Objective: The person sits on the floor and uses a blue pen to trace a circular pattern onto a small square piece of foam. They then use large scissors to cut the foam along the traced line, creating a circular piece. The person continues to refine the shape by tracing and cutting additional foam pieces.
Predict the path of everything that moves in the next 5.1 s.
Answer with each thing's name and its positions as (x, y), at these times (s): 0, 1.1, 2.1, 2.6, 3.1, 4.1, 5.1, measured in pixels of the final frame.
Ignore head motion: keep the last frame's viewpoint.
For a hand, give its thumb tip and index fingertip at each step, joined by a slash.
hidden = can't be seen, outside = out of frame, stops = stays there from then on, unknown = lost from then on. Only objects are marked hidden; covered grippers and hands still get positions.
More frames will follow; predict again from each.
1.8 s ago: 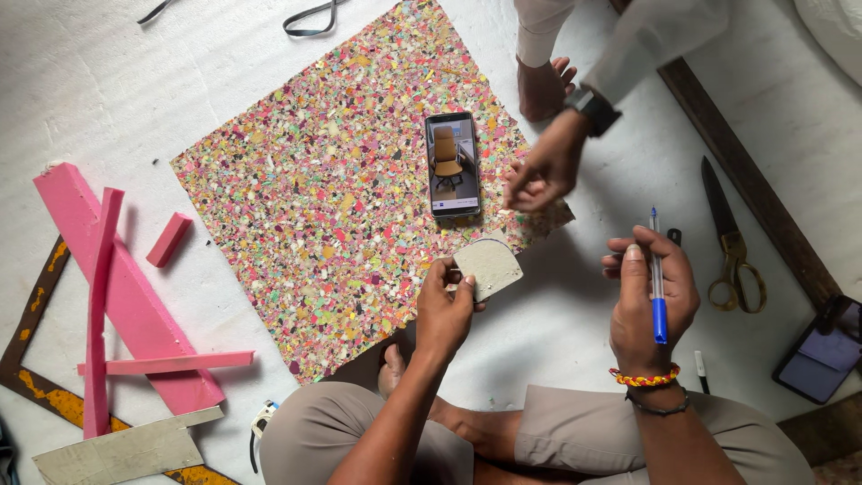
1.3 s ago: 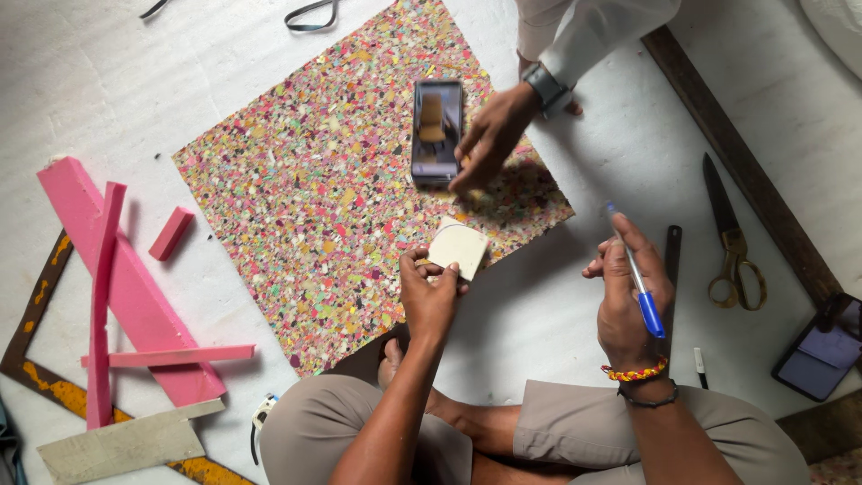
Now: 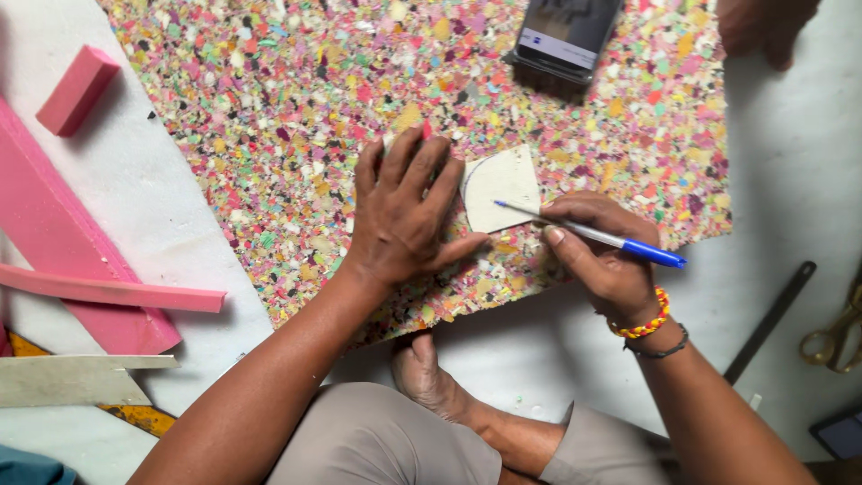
blue ballpoint pen: (590, 233) (560, 228) (562, 223) (561, 223) (561, 214) (558, 226) (562, 219)
left hand: (488, 236)/(454, 158) (463, 293)/(475, 238) (467, 293)/(481, 234) (467, 288)/(480, 232) (467, 288)/(483, 232) (465, 293)/(481, 237) (471, 294)/(483, 237)
right hand: (557, 229)/(552, 213) (523, 227)/(517, 218) (527, 223)/(521, 215) (524, 221)/(518, 212) (525, 213)/(519, 202) (525, 220)/(519, 207) (528, 208)/(524, 195)

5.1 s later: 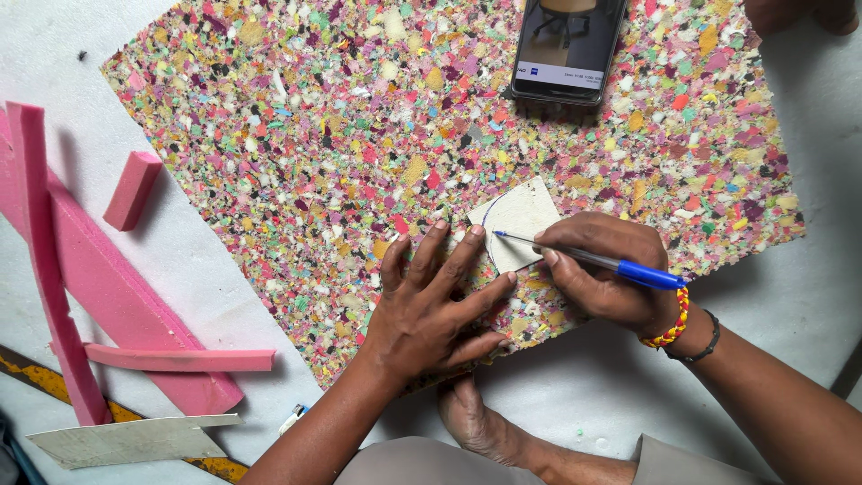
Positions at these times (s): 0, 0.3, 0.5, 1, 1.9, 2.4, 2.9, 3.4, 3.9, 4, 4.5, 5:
blue ballpoint pen: (590, 257) (596, 251) (596, 250) (621, 233) (589, 268) (591, 261) (590, 251) (591, 251) (602, 250) (593, 253) stops
right hand: (552, 251)/(546, 236) (553, 248)/(548, 235) (554, 244)/(549, 231) (578, 230)/(568, 215) (554, 269)/(542, 257) (551, 261)/(542, 249) (550, 251)/(542, 237) (550, 246)/(544, 232) (559, 245)/(551, 231) (554, 247)/(546, 233) (552, 242)/(545, 228) (555, 240)/(548, 225)

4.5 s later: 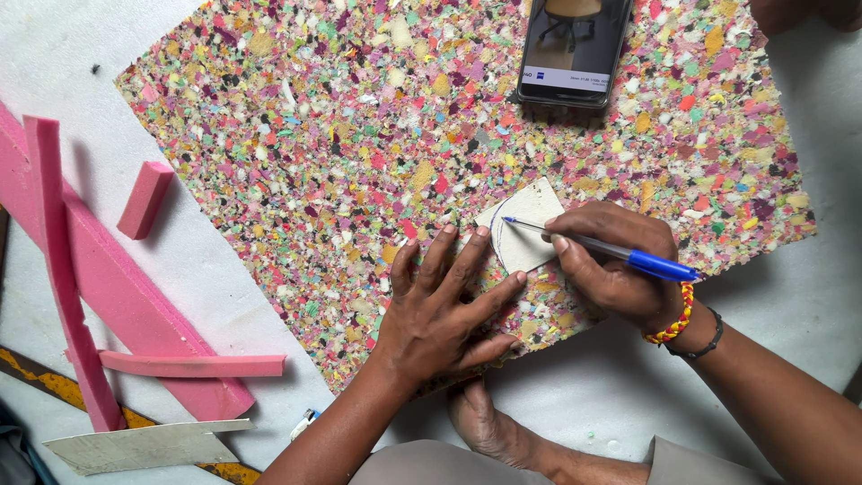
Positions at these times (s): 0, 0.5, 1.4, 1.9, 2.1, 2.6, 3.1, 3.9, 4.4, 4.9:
blue ballpoint pen: (601, 248) (600, 250) (596, 253) (605, 245) (613, 239) (597, 251) (604, 246) (606, 247) (618, 244) (599, 256)
right hand: (560, 243)/(552, 229) (562, 241)/(555, 226) (560, 242)/(553, 227) (565, 238)/(557, 223) (575, 229)/(569, 213) (561, 240)/(554, 222) (566, 234)/(562, 217) (573, 230)/(569, 214) (578, 231)/(572, 214) (560, 248)/(553, 233)

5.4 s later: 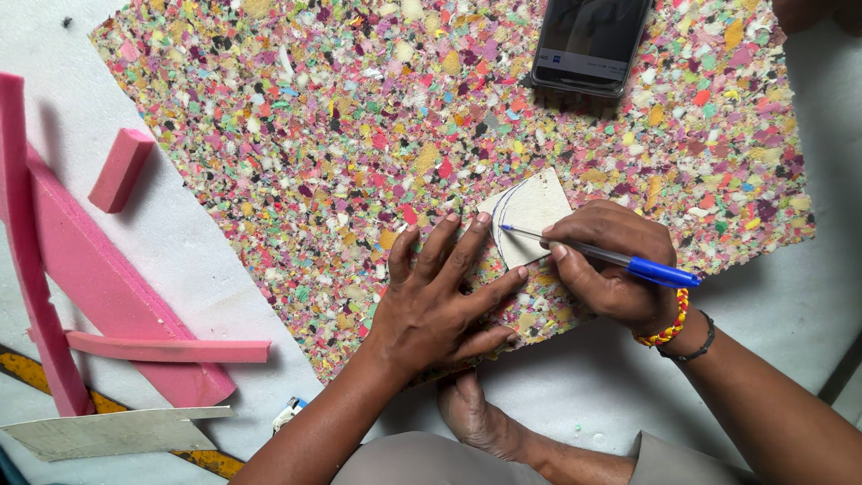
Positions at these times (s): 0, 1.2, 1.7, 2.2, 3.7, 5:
small off-white template piece: (527, 218) (529, 223) (562, 276) (621, 351) outside outside
blue ballpoint pen: (601, 255) (628, 250) (717, 280) (778, 341) stops
left hand: (514, 332)/(522, 273) (513, 337)/(527, 279) (552, 293)/(495, 217) (608, 367)/(615, 308) outside outside
right hand: (560, 243)/(553, 232) (586, 243)/(575, 237) (731, 278)/(727, 222) outside outside outside

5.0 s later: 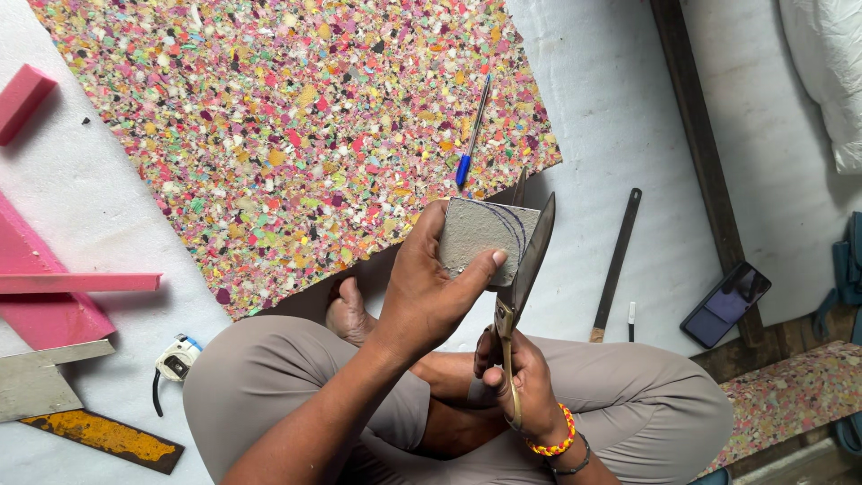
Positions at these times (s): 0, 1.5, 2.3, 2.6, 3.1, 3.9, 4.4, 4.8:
small off-white template piece: (486, 241) (480, 253) (486, 257) (485, 256) (490, 259) (482, 258) (484, 261) (484, 265)
large brass-handled scissors: (508, 310) (505, 321) (510, 321) (514, 319) (518, 325) (514, 326) (519, 327) (521, 329)
left hand: (499, 254)/(474, 236) (494, 263)/(476, 239) (499, 268)/(483, 244) (500, 268)/(487, 235) (502, 271)/(486, 247) (493, 276)/(476, 239) (493, 280)/(481, 239) (495, 284)/(486, 253)
right hand: (489, 376)/(483, 356) (486, 371)/(490, 373) (492, 373)/(495, 373) (495, 373)/(500, 373) (501, 375)/(507, 376) (505, 384)/(507, 370) (507, 378)/(517, 377) (509, 377)/(518, 374)

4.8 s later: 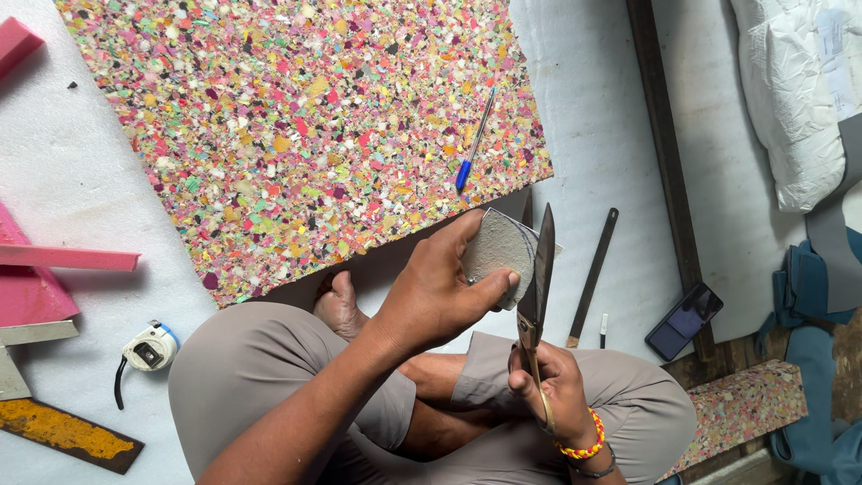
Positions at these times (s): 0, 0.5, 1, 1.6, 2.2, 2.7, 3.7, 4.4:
small off-white template piece: (500, 256) (506, 264) (508, 265) (512, 271) (516, 275) (517, 278) (522, 291) (532, 296)
large brass-handled scissors: (529, 327) (536, 327) (540, 327) (551, 329) (561, 335) (566, 332) (570, 330) (579, 328)
left hand: (512, 275)/(502, 245) (517, 284)/(502, 233) (517, 286)/(505, 244) (522, 290)/(510, 252) (522, 295)/(509, 240) (523, 296)/(513, 244) (525, 314)/(513, 281) (539, 320)/(520, 285)
right hand: (513, 378)/(518, 377) (519, 377)/(526, 374) (532, 384)/(530, 370) (537, 378)/(546, 369) (546, 379)/(564, 374) (551, 377)/(573, 377) (556, 383)/(581, 377) (563, 376)/(590, 375)

